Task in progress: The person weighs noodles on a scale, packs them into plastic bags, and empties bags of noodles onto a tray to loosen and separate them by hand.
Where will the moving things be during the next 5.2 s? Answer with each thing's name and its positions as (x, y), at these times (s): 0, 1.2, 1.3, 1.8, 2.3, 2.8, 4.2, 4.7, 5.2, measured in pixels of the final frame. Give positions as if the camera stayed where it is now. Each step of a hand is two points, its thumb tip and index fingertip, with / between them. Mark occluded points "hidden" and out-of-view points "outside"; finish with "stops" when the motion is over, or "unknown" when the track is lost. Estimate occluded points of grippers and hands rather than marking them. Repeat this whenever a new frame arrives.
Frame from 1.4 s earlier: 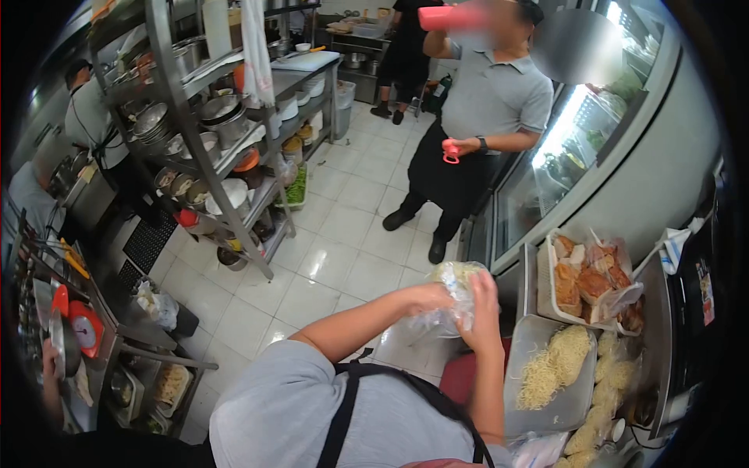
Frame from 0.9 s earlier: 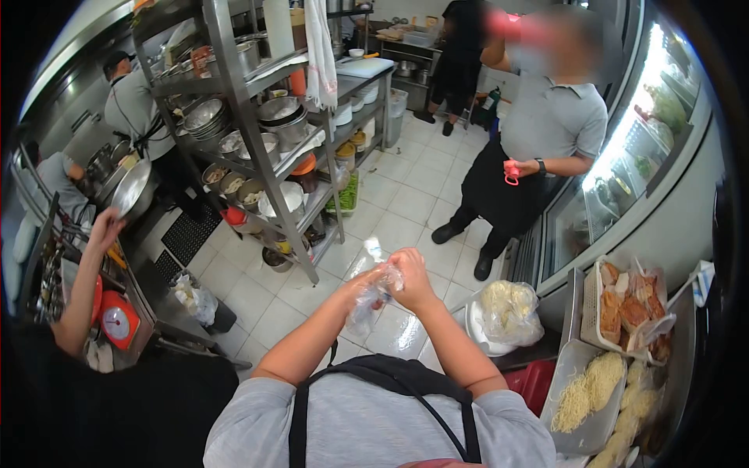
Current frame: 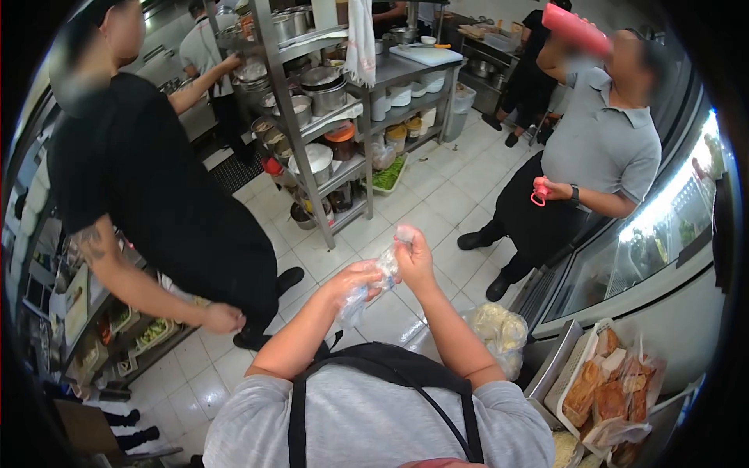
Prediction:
empty clear plastic bag: (353, 304) (243, 343) (252, 335) (297, 287) (284, 219) (293, 233) (328, 321) (346, 332) (391, 324)
crumpled clear plastic bag: (394, 252) (430, 259) (439, 261) (483, 266) (446, 204) (411, 154) (337, 195) (231, 107) (213, 175)
left hand: (381, 269)/(391, 270) (238, 305)/(242, 299) (251, 295)/(255, 291) (309, 251)/(312, 246) (293, 184)/(294, 185) (280, 202)/(280, 204) (292, 304)/(287, 308) (308, 335)/(308, 346) (363, 343)/(363, 354)
right hand: (397, 245)/(397, 230) (418, 269)/(421, 260) (428, 272)/(430, 263) (474, 270)/(477, 261) (443, 194)/(444, 200) (406, 156)/(403, 152) (343, 203)/(337, 194) (231, 115)/(235, 99) (237, 167)/(236, 157)

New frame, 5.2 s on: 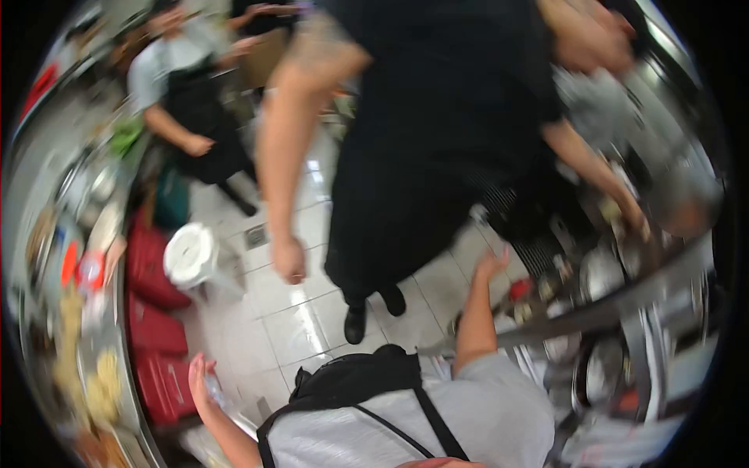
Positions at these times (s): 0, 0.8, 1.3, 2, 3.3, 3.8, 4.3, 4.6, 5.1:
empty clear plastic bag: (214, 391) (135, 383) (118, 357) (109, 410) (64, 321) (84, 301) (79, 318) (73, 316) (73, 316)
pile of yellow noodles: (104, 387) (104, 387) (104, 387) (104, 387) (104, 387) (104, 387) (104, 387) (104, 387) (86, 398)
left hand: (199, 360)/(202, 355) (134, 361)/(136, 358) (119, 345)/(122, 346) (108, 406)/(111, 407) (79, 344)/(78, 350) (83, 304)/(84, 306) (90, 323)/(89, 327) (93, 373)/(93, 377) (112, 409)/(116, 416)
right hand: (490, 248)/(505, 246) (254, 294)/(256, 285) (209, 256)/(211, 254) (113, 267)/(114, 266) (79, 322)/(76, 323) (91, 310)/(93, 313) (92, 309)/(92, 311) (74, 340)/(72, 343) (97, 402)/(92, 405)

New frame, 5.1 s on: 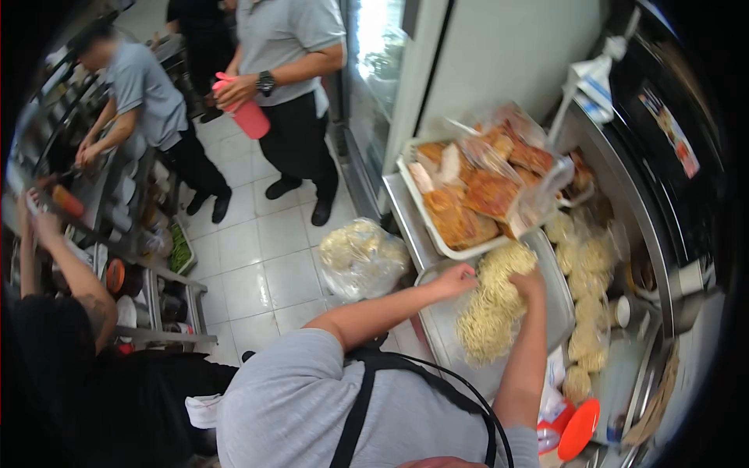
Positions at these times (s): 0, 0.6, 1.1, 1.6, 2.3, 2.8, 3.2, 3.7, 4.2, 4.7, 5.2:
pile of yellow noodles: (497, 295) (509, 300) (536, 311) (525, 311) (516, 311) (511, 303) (542, 308) (506, 317) (512, 317) (542, 313) (541, 298)
left hand: (474, 285)/(473, 274) (505, 280)/(501, 264) (569, 279)/(574, 272) (509, 274)/(514, 267) (484, 276)/(486, 269) (520, 316)/(522, 294) (540, 260)/(541, 248) (511, 273)/(508, 265) (506, 306)/(515, 273) (591, 277)/(598, 254) (644, 201)/(651, 196)
right hand: (512, 277)/(527, 262) (510, 312)/(517, 305) (550, 310)/(574, 295) (586, 314)/(595, 303) (566, 309)/(580, 289) (526, 305)/(529, 297) (608, 284)/(616, 277) (543, 324)/(562, 306) (560, 320)/(563, 315) (575, 311)/(588, 293) (525, 361)/(530, 352)

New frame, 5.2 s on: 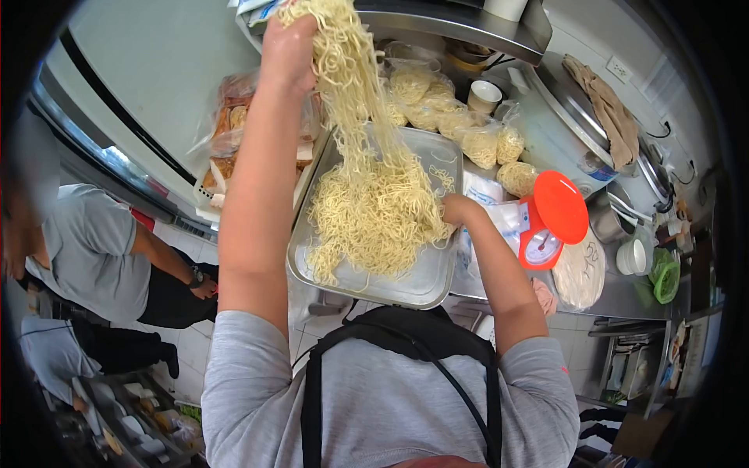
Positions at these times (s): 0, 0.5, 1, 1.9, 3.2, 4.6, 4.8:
pile of yellow noodles: (365, 175) (366, 204) (363, 197) (372, 202) (381, 190) (389, 178) (386, 184)
left hand: (313, 19)/(323, 4) (338, 120)/(341, 115) (321, 126)/(324, 120) (333, 179)/(321, 157) (357, 147)/(360, 137) (324, 135)/(320, 114) (326, 157)/(325, 131)
right hand: (443, 217)/(441, 206) (399, 203)/(403, 181) (402, 113)/(401, 96) (385, 91)/(376, 70) (379, 95)/(377, 69) (429, 117)/(432, 97) (414, 110)/(421, 86)

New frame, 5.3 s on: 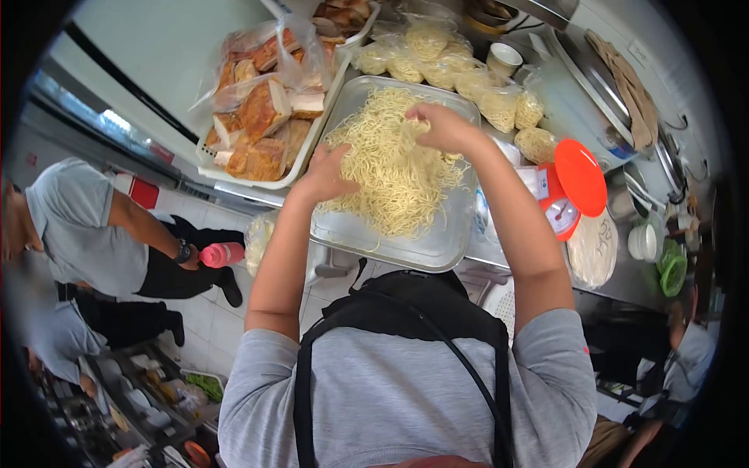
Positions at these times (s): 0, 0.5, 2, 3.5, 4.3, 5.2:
pile of yellow noodles: (389, 161) (391, 160) (393, 179) stops
left hand: (355, 187)/(344, 143) (343, 189)/(343, 172) (494, 219)/(494, 182) (270, 221)/(261, 210) (258, 265)/(245, 262) (252, 269)/(254, 269)
right hand: (416, 145)/(408, 114) (405, 156)/(400, 139) (537, 241)/(540, 234) (402, 239)/(397, 223) (291, 262)/(288, 260) (270, 260)/(264, 257)

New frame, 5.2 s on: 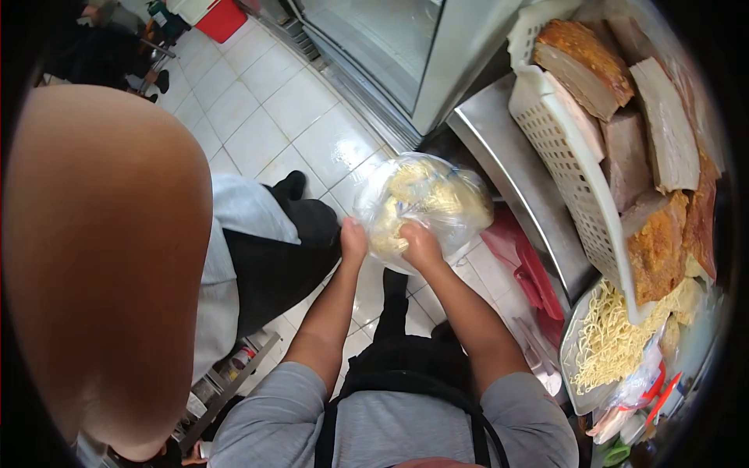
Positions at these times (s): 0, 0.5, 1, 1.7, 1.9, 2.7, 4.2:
large clear sack of noodle packs: (426, 208) (432, 223) (490, 298) stops
clear pack of yellow noodles: (396, 232) (464, 337) (649, 438) (648, 362) (649, 366) (643, 365) (689, 356)
left hand: (357, 224)/(359, 222) (379, 250)/(377, 249) (403, 283)/(365, 269) (668, 348)/(672, 341) (670, 357)/(672, 354) (678, 355)/(677, 350) unknown
right hand: (406, 244)/(401, 234) (478, 354)/(500, 353) unknown

